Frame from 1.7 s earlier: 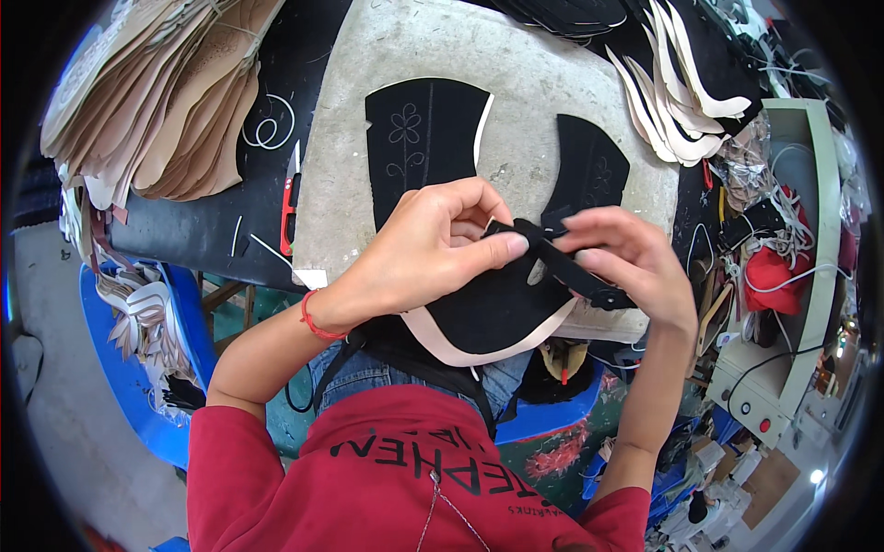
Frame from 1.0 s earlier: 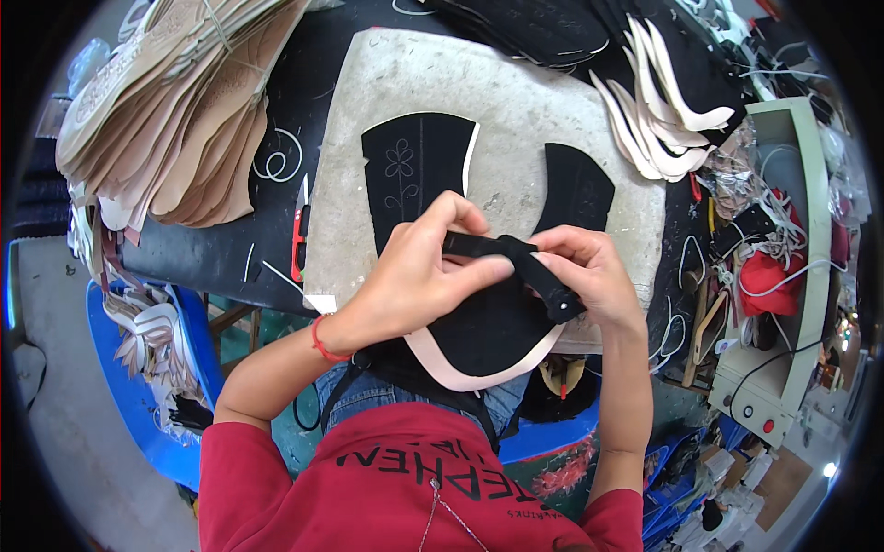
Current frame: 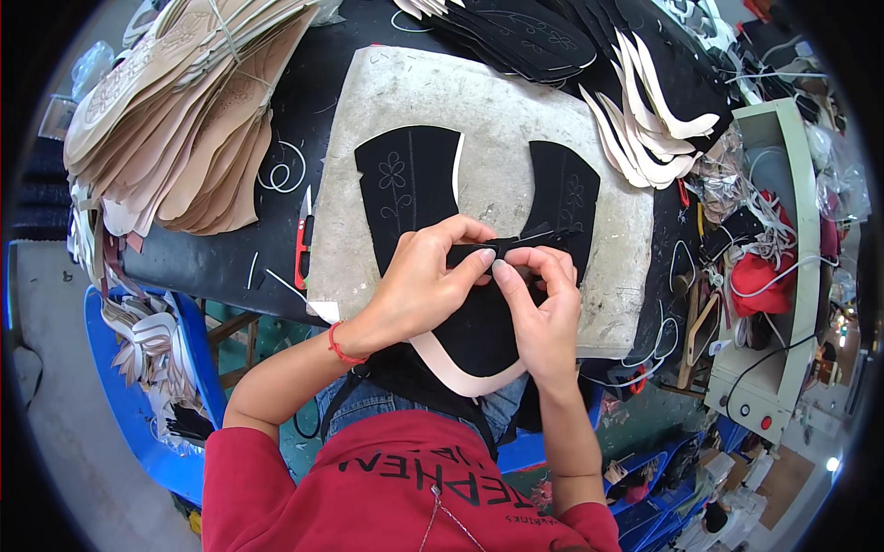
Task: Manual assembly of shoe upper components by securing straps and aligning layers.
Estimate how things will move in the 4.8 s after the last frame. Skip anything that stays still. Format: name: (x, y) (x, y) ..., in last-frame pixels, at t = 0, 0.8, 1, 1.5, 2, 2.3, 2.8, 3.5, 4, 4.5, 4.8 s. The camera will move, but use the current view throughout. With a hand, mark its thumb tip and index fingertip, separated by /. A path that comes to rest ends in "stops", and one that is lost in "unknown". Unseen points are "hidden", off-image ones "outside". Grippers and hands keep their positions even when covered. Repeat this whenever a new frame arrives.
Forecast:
black shoe upper with cream trim: (483, 306) (601, 197) (792, 67) (694, 89) stops
black shoe strap: (504, 248) (587, 53) hidden hidden hidden hidden hidden hidden hidden hidden hidden
stack of black shoe uppers: (511, 30) (511, 30) (511, 30) (511, 30) (547, 5) outside hidden (509, 249) (501, 249) stops
bundle of black straps: (732, 232) (732, 232) (732, 232) (732, 232) (732, 232) (732, 232) (732, 232) (738, 224) (685, 187) (643, 196) (631, 35)
white rubber band: hidden hidden hidden hidden hidden hidden hidden hidden (655, 238) (621, 243) (532, 411)
black shoe upper with cream trim: hidden hidden hidden hidden hidden hidden hidden (468, 199) (510, 209) stops
left hand: (488, 251)/(490, 241) (457, 154)/(423, 69) (449, 52)/outside outside/(413, 26) outside outside unknown
right hand: (502, 271)/(514, 263) (689, 193)/(711, 153) unknown

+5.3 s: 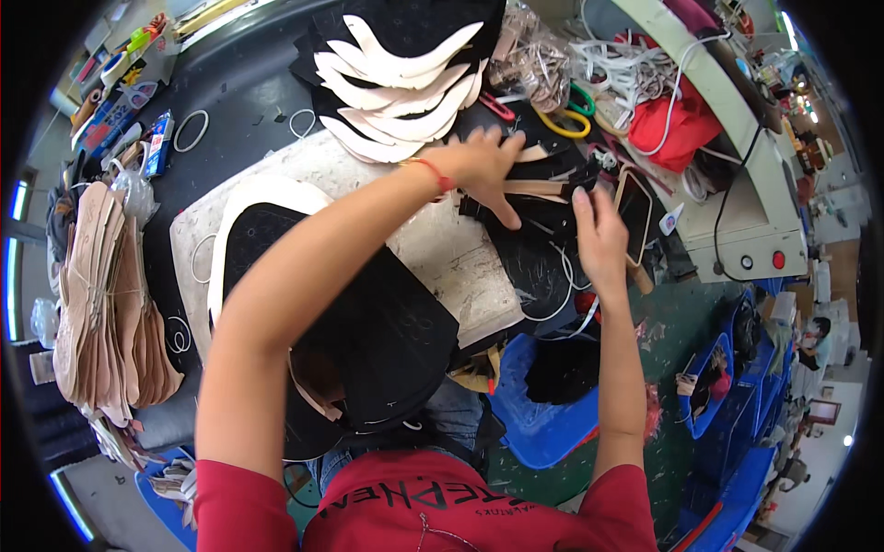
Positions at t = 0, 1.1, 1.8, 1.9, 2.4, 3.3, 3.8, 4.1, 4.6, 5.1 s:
bundle of black straps: (536, 190) (467, 211) stops
black shoe upper with cream trim: (331, 283) (331, 283) (314, 256) (313, 257) (317, 270) (336, 281) stops
black shoe strap: hidden (300, 354) (338, 308) (336, 312) (350, 351) (363, 368) (349, 386) (359, 373) (348, 393) (340, 363)
left hand: (507, 226)/(516, 137) (284, 354)/(302, 355) (275, 333)/(283, 309) (282, 340)/(289, 318) (304, 362)/(307, 346) (311, 368)/(315, 359) (317, 371)/(318, 360) (313, 371)/(313, 361) (314, 370)/(312, 366) (320, 369)/(317, 373)
right hand: (580, 194)/(585, 185) (315, 361)/(292, 338) (338, 316)/(341, 309) (336, 322)/(336, 314) (331, 372)/(338, 348) (344, 372)/(340, 356) (329, 380)/(327, 367) (341, 365)/(336, 356) (339, 388)/(323, 358) (318, 368)/(327, 363)

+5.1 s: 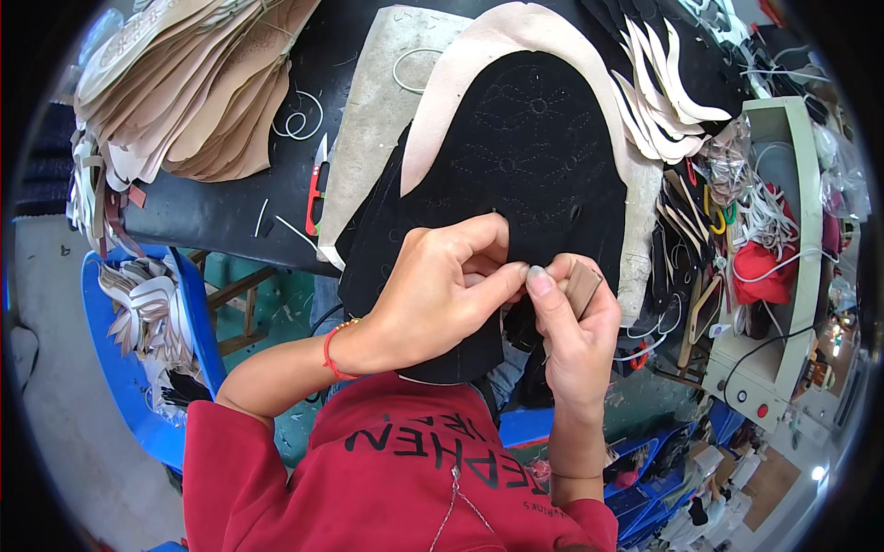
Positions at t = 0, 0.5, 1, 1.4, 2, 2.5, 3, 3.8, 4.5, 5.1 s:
black shoe upper with cream trim: (532, 196) (525, 195) (526, 193) (521, 196) (515, 198) (506, 185) (526, 184) (516, 177) (647, 84) (601, 26)
black shoe strap: (569, 284) (563, 287) (593, 286) (566, 274) (553, 278) (569, 267) (572, 257) (569, 278) (658, 114) (599, 35)
left hand: (517, 273)/(506, 273) (508, 272)/(492, 275) (513, 264)/(503, 258) (505, 269)/(504, 263) (492, 263)/(498, 269) (506, 238)/(489, 266) (505, 234)/(488, 254) (501, 254)/(485, 245) (576, 16)/outside (551, 48)/(557, 19)
right hand: (537, 274)/(542, 274) (528, 281)/(533, 284) (571, 302)/(580, 267) (539, 271)/(548, 263) (527, 284)/(540, 270) (553, 270)/(566, 255) (555, 260)/(558, 250) (539, 252)/(522, 241) (702, 248)/(694, 232) (659, 249)/(663, 229)

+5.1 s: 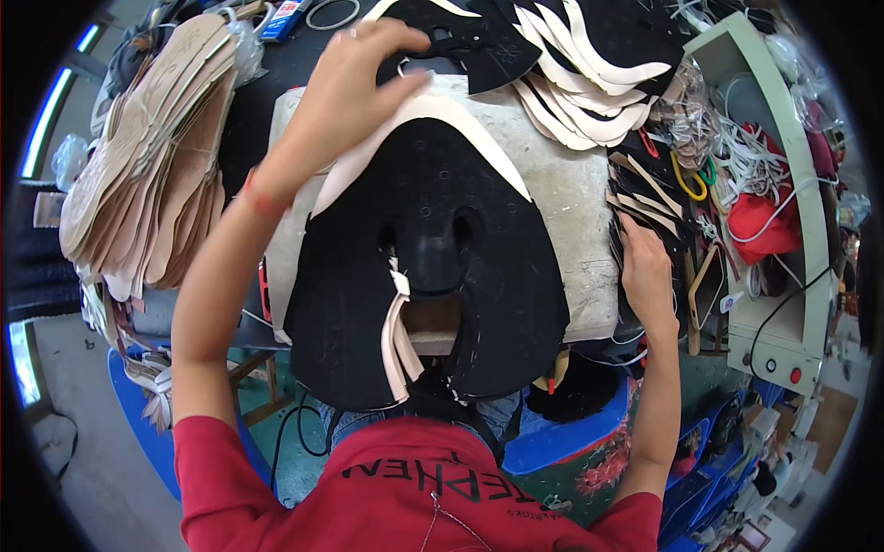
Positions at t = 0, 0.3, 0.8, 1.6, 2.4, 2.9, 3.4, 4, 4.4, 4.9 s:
black shoe upper with cream trim: (449, 33) (370, 47) stops
black shoe strap: (463, 41) (418, 42) stops
black shoe upper with cream trim: (428, 214) (428, 214) (428, 214) (435, 216) (417, 229) (416, 233) (418, 240) (410, 244) (409, 248) (418, 249)
black shoe strap: (622, 235) (557, 244) (456, 326) (479, 271) (464, 302) (454, 327) (467, 324) (448, 323) (461, 336) (462, 328)
left hand: (416, 80)/(414, 46) (440, 299)/(454, 283) (422, 331)/(434, 325) (410, 255)/(412, 241) (419, 316)/(411, 295) (418, 313)/(410, 303) (418, 318)/(405, 305) (406, 320)/(394, 322) (404, 320)/(391, 319) (403, 326)/(408, 321)
right hand: (626, 239)/(624, 216) (578, 267)/(564, 226) (460, 332)/(461, 311) (471, 278)/(472, 270) (443, 311)/(441, 298) (453, 329)/(445, 289) (439, 329)/(449, 309) (437, 336)/(438, 321) (459, 349)/(462, 324) (439, 339)/(440, 322)

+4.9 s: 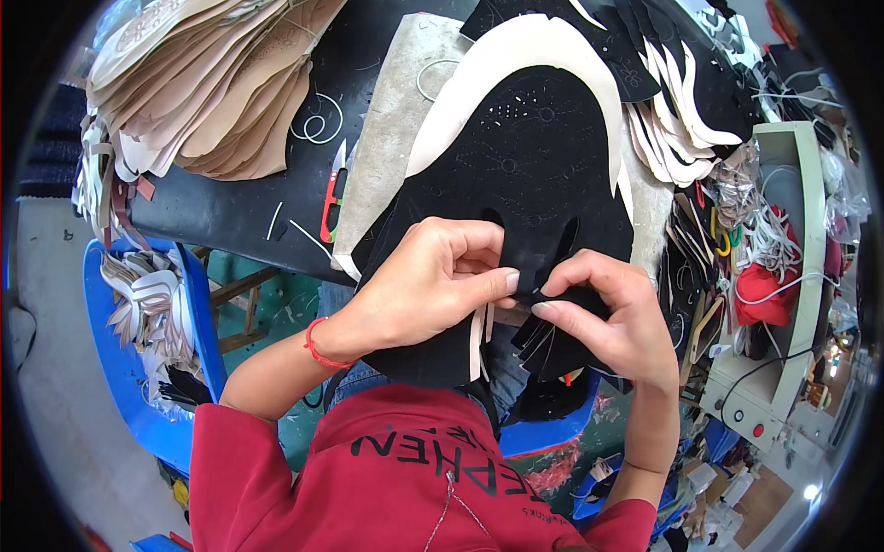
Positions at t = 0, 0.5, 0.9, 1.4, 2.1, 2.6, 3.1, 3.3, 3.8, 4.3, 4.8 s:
black shoe upper with cream trim: (533, 214) (535, 216) (541, 216) (539, 208) (530, 200) (527, 192) (543, 194) (658, 191) (555, 27) (597, 44) (597, 44)
black shoe strap: (575, 298) (571, 287) (572, 286) (580, 278) (580, 297) (572, 296) (547, 277) (617, 309) (568, 26) (598, 39) (598, 39)
black shoe strap: hidden hidden hidden hidden hidden hidden hidden hidden (659, 264) (585, 256) (587, 255)
left hand: (514, 282)/(513, 278) (511, 275)/(520, 277) (516, 276)/(524, 279) (526, 258)/(521, 270) (519, 257)/(521, 249) (508, 270)/(488, 260) (494, 267)/(480, 220) (560, 296)/(552, 187) (525, 20)/outside (570, 249)/(566, 262) (512, 235)/(520, 219)
right hand: (548, 303)/(554, 287) (545, 295)/(553, 275) (554, 292)/(566, 276) (560, 290)/(567, 278) (561, 267)/(546, 253) (543, 258)/(535, 253) (551, 271)/(542, 268) (703, 271)/(689, 255) (664, 274)/(668, 263) (585, 278)/(619, 248) (576, 262)/(578, 257)

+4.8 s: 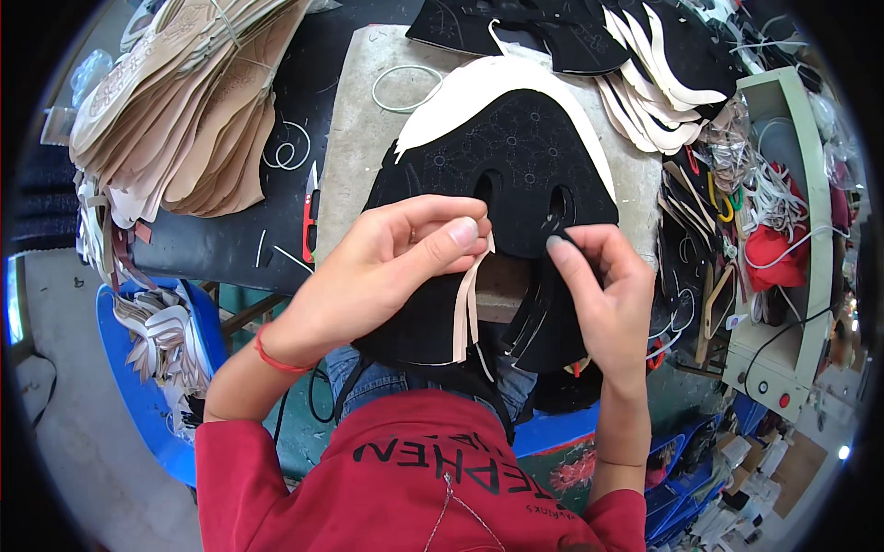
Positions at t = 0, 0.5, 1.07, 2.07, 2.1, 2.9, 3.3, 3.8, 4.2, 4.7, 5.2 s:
black shoe upper with cream trim: (522, 179) (533, 181) (506, 195) (507, 197) (506, 199) (505, 191) (518, 197) (487, 198) (494, 200) (493, 201) (486, 200)
black shoe strap: (564, 240) (561, 234) (537, 254) (561, 278) (561, 279) (555, 268) (546, 269) (553, 289) (548, 281) (550, 269) (555, 265)
left hand: (469, 232)/(484, 213) (527, 214)/(510, 213) (503, 267)/(492, 250) (499, 266)/(480, 254) (502, 266)/(483, 253) (498, 259)/(479, 244) (493, 265)/(476, 258) (488, 265)/(464, 264) (482, 273)/(463, 273) (473, 267)/(464, 282) (482, 243)/(449, 275)
right hand: (552, 249)/(555, 243) (556, 243)/(552, 238) (531, 261)/(520, 258) (520, 276)/(528, 264) (521, 275)/(527, 267) (514, 263)/(518, 260) (507, 268)/(516, 280) (544, 298)/(551, 272) (521, 274)/(529, 257) (526, 280)/(533, 261) (529, 280)/(538, 253)

